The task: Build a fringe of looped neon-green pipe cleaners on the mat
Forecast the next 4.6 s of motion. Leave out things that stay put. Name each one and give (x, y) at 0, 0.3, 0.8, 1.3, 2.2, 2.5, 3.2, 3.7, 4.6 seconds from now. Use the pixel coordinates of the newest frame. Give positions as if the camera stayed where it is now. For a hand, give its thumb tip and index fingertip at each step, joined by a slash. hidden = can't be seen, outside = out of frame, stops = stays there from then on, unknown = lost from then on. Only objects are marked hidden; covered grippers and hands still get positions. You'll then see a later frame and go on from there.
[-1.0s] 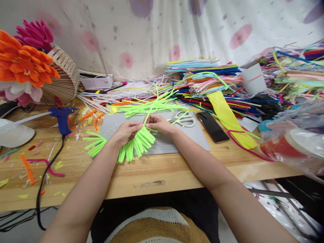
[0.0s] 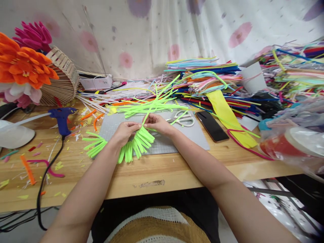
neon-green pipe cleaner fringe: (131, 146) (131, 146) (126, 141) (128, 143) (129, 143) (130, 143) (128, 144) stops
left hand: (144, 125)/(142, 126) (144, 125)/(142, 125) (135, 117)/(132, 118) (138, 119)/(138, 120) (138, 120)/(139, 123) (140, 121)/(141, 121) (136, 121)/(139, 117) (142, 123)/(141, 120) (140, 118)/(138, 120)
right hand: (143, 128)/(145, 123) (142, 127)/(145, 122) (144, 123)/(144, 127) (147, 120)/(147, 125) (149, 121)/(148, 123) (148, 121)/(150, 124) (152, 121)/(148, 117) (149, 125)/(150, 124) (146, 124)/(148, 126)

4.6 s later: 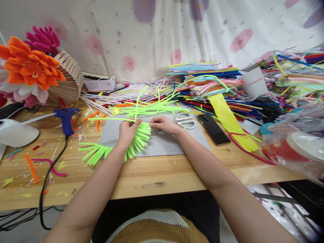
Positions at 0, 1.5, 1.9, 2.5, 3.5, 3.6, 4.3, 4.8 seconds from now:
left hand: (142, 120)/(140, 122) (141, 121)/(135, 113) (148, 126)/(142, 117) (152, 128)/(148, 131) (146, 124)/(145, 121) (146, 124)/(144, 122) (141, 121)/(139, 122) (138, 120)/(137, 122)
right hand: (149, 125)/(150, 127) (152, 121)/(150, 122) (145, 124)/(146, 124) (146, 126)/(139, 122) (148, 125)/(145, 126) (147, 125)/(145, 126) (148, 126)/(147, 127) (148, 124)/(148, 129)

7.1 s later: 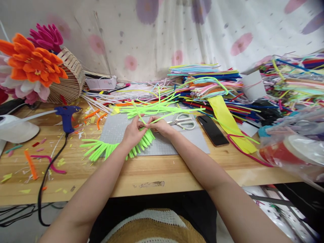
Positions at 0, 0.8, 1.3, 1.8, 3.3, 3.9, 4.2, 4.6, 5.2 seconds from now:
neon-green pipe cleaner fringe: (134, 148) (133, 145) (131, 146) (134, 147) (130, 143) stops
left hand: (149, 128)/(145, 116) (142, 118)/(141, 121) (141, 119)/(140, 122) (144, 123)/(142, 123) (141, 121)/(138, 119) (138, 122)/(134, 121) (140, 122)/(136, 122) (141, 122)/(137, 122) (143, 124)/(138, 122)
right hand: (144, 126)/(150, 124) (141, 126)/(144, 125) (141, 127)/(144, 127) (144, 124)/(144, 119) (150, 120)/(148, 121) (153, 125)/(151, 127) (154, 125)/(153, 128) (153, 122)/(154, 127) (155, 125)/(152, 123)

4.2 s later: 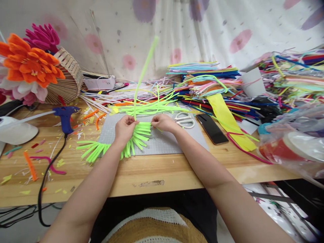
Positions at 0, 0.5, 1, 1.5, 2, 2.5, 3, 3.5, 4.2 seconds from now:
right hand: (153, 124)/(153, 127) (152, 121)/(153, 126) (154, 124)/(151, 123) (150, 125)/(152, 125) (150, 121)/(149, 121) (146, 125)/(148, 127) stops

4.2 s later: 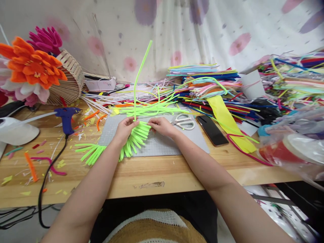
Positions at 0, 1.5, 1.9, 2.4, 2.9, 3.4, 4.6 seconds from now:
white-handled scissors: (182, 122) (158, 122) stops
left hand: (141, 123)/(138, 119) (133, 121)/(132, 119) (135, 122)/(133, 120) stops
right hand: (148, 125)/(148, 129) (156, 126)/(160, 124) stops

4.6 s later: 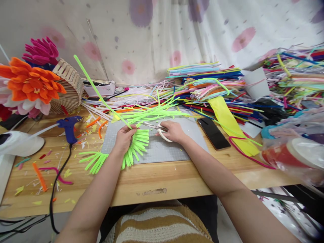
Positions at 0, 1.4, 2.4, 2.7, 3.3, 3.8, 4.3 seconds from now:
white-handled scissors: (159, 129) (180, 127) stops
right hand: (157, 133)/(161, 130) (147, 127)/(149, 129) (146, 123)/(149, 131) (147, 126)/(150, 131) (147, 128)/(149, 132) (146, 136)/(145, 135) (145, 136)/(145, 136)

